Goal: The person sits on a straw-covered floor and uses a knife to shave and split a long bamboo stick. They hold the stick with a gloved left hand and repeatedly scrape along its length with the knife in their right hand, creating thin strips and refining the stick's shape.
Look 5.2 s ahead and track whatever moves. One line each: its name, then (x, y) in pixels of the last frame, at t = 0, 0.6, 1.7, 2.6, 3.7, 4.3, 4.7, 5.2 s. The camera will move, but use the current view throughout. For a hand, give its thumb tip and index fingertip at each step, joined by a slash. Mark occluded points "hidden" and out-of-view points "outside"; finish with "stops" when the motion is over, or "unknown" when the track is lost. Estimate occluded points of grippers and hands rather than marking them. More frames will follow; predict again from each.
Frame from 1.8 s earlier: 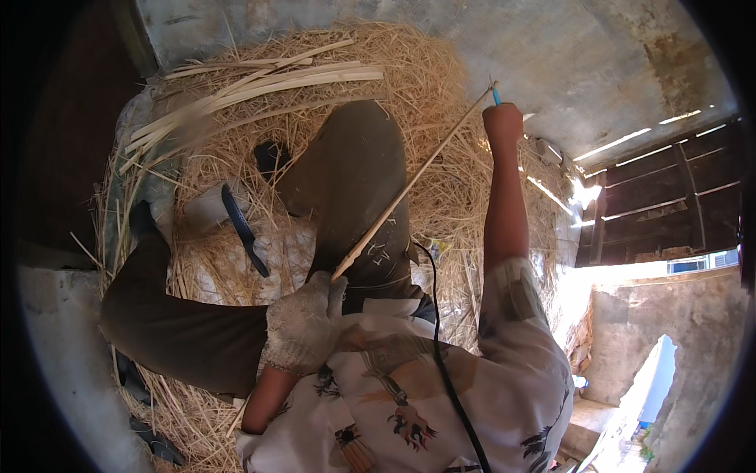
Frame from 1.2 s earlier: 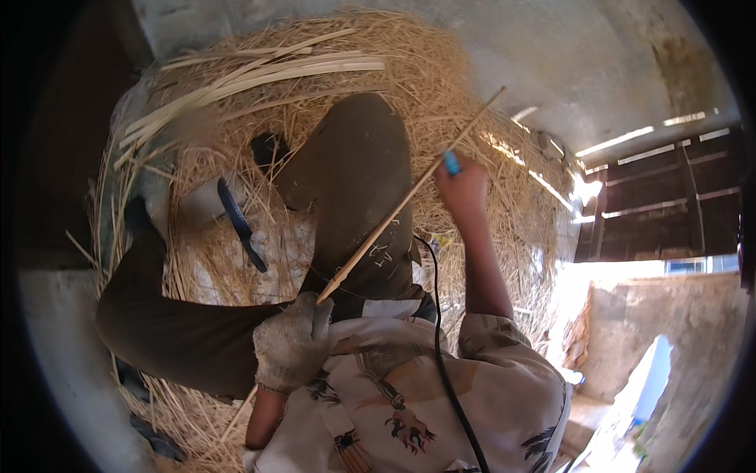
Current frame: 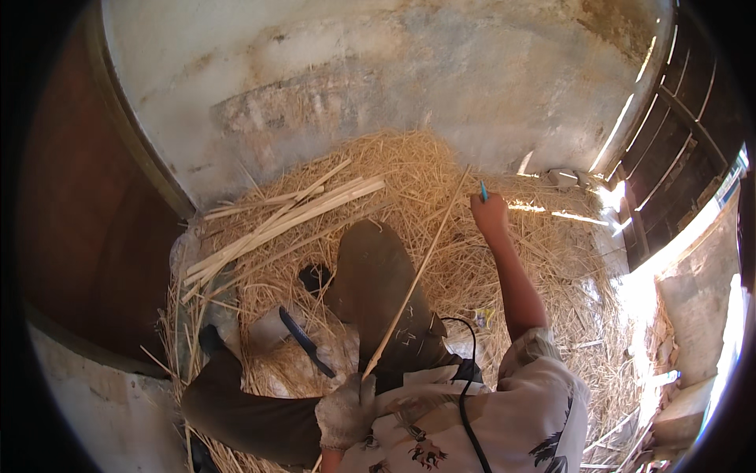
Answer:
long bamboo strip: (392, 326) (389, 334) (391, 328) (395, 319) (376, 328) (378, 327) (375, 338) (372, 349)
blue utility knife: (483, 193) (451, 243) (431, 312) (435, 293) (407, 323) (406, 318) (401, 323) (400, 325)
left hand: (370, 384)/(363, 384) (371, 382)/(364, 388) (384, 359)/(374, 365) (393, 339)/(385, 349) (375, 351)/(364, 354) (378, 350)/(368, 354) (371, 362)/(363, 367) (364, 378)/(359, 375)
right hand: (473, 200)/(478, 204) (454, 246)/(458, 245) (438, 315)/(439, 308) (441, 291)/(441, 289) (408, 331)/(422, 321) (405, 330)/(423, 321) (400, 335)/(417, 324) (396, 337)/(416, 326)

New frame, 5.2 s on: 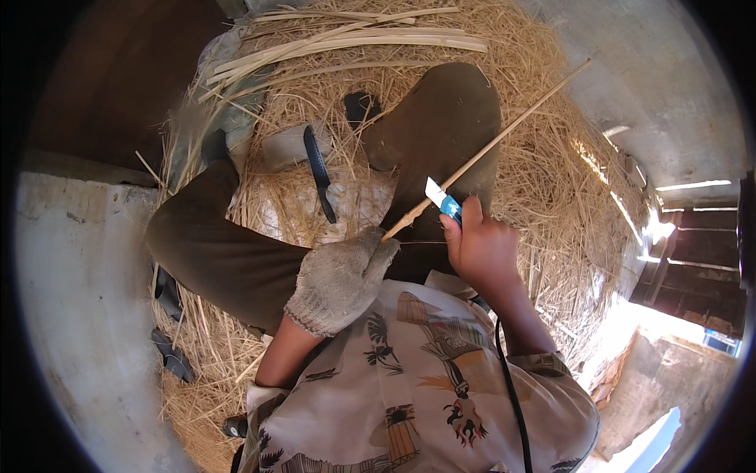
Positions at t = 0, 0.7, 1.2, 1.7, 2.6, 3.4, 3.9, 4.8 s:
long bamboo strip: (408, 220) (327, 260) (125, 203) (148, 220) (83, 257) (133, 110) (82, 176) (82, 197)
blue utility knife: (450, 207) (469, 181) (567, 126) (185, 162) (206, 157) (267, 151) (261, 163) (284, 174)
left hand: (383, 253)/(376, 245) (273, 322)/(275, 316) (138, 365)/(149, 361) (140, 251)/(129, 233) unknown
right hand: (440, 219)/(466, 218) (460, 194)/(473, 206) (549, 132)/(546, 137) (175, 211)/(170, 178) (195, 188)/(207, 181) (258, 163)/(273, 176) (251, 169)/(263, 182) (278, 178)/(288, 181)

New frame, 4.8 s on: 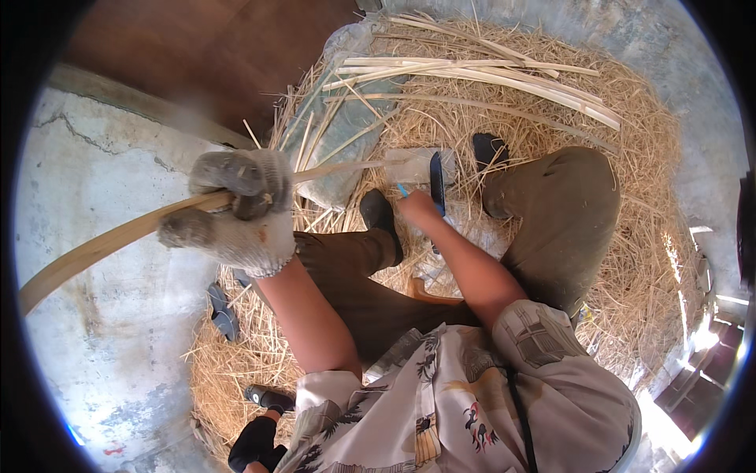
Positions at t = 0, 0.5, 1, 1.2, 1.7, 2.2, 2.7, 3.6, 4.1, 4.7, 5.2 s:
long bamboo strip: (207, 202) (190, 221) (206, 218) (208, 227) (205, 230) (208, 230) (202, 236) (201, 206) (241, 208) (158, 222) (163, 215)
blue utility knife: (403, 192) (378, 182) (384, 180) (400, 180) (395, 181) (400, 181) (401, 174) (413, 237) stops
left hand: (151, 251)/(239, 187) (144, 285)/(222, 220) (151, 269)/(240, 219) (155, 281)/(247, 232) (153, 286)/(236, 240) (155, 296)/(241, 235) (164, 304)/(246, 243) (143, 253)/(218, 178) (134, 218)/(164, 159) (168, 223)/(205, 114) (170, 209)/(208, 137)
right hand: (397, 196)/(404, 199) (382, 189)/(392, 193) (381, 187)/(387, 195) (398, 192)/(406, 200) (391, 189)/(399, 197) (394, 192)/(400, 197) (399, 192)/(404, 196) (428, 232)/(439, 226) (436, 196)/(446, 208) (413, 220)/(426, 223) (429, 217)/(435, 222)

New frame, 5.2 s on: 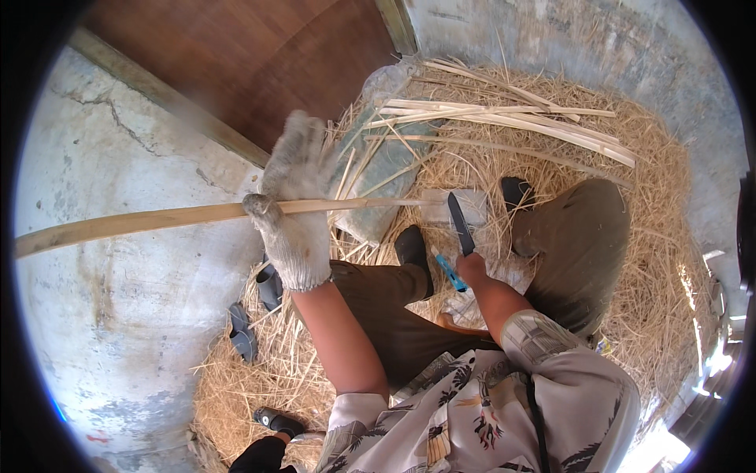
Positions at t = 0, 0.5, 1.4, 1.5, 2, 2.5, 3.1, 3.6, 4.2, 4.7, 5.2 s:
long bamboo strip: (234, 210) (255, 213) (257, 228) (259, 228) (276, 241) (276, 235) (290, 224) (290, 225) (277, 238) (296, 257) (310, 204)
large black knife: (465, 238) (442, 148) (415, 226) (417, 219) (433, 215) (445, 213) (447, 234) (496, 223) (424, 240) (408, 242) (416, 246)
left hand: (246, 205)/(286, 149) (259, 181)/(305, 216) (262, 212)/(308, 237) (262, 212)/(306, 237) (281, 216)/(318, 244) (281, 211)/(320, 241) (289, 193)/(325, 236) (302, 219)/(327, 201) (288, 237)/(312, 193) (308, 301)/(323, 263) (344, 232)/(360, 208)
right hand: (459, 256)/(464, 260) (426, 161)/(433, 179) (416, 265)/(420, 282) (419, 261)/(424, 277) (429, 251)/(436, 265) (430, 248)/(434, 265) (437, 254)/(438, 267) (434, 249)/(443, 260) (420, 261)/(432, 272) (412, 279)/(423, 285) (417, 278)/(427, 284)

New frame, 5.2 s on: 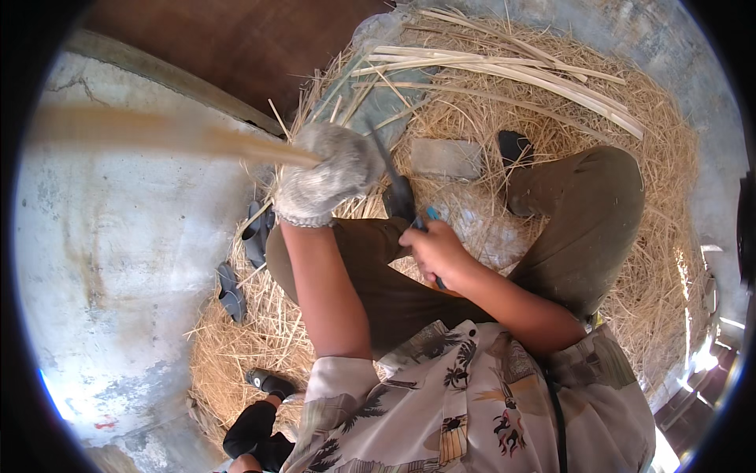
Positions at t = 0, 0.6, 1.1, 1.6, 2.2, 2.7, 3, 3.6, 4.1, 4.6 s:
long bamboo strip: (278, 153) (246, 178) (215, 172) (222, 174) (216, 174) (239, 179) (265, 163) (316, 70) (305, 79) (272, 109)
large black knife: (403, 199) (470, 153) (511, 143) (528, 137) (457, 152) (500, 139) (450, 165) (450, 144) (458, 160) (466, 162)
left hand: (316, 183)/(336, 156) (229, 180)/(314, 189) (208, 155)/(304, 180) (242, 157)/(305, 159) (245, 145)/(296, 159) (256, 144)/(295, 165) (330, 120)/(348, 152) (282, 22)/(305, 85) unknown
right hand: (403, 234)/(413, 240) (440, 184)/(453, 200) (480, 159)/(493, 183) (498, 152)/(512, 178) (442, 197)/(459, 216) (469, 180)/(481, 198) (447, 194)/(457, 206) (427, 160)/(428, 173) (438, 169)/(444, 185) (447, 170)/(454, 185)

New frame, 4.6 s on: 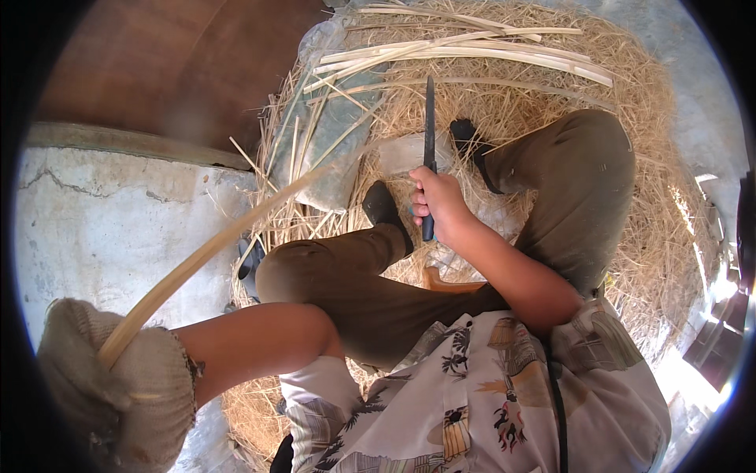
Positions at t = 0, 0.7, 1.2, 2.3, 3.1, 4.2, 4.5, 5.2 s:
long bamboo strip: (177, 212) (166, 255) (160, 257) (200, 245) (181, 284) (207, 268) (195, 275) (195, 267)
large black knife: (429, 158) (376, 202) (383, 183) (554, 161) (414, 149) (391, 199) (479, 146) (384, 187)
right hand: (411, 173)/(422, 185) (380, 234)/(400, 249) (389, 213)/(409, 237) (458, 178)/(464, 207) (407, 192)/(417, 207) (400, 212)/(410, 224) (417, 197)/(421, 211) (389, 220)/(405, 237)

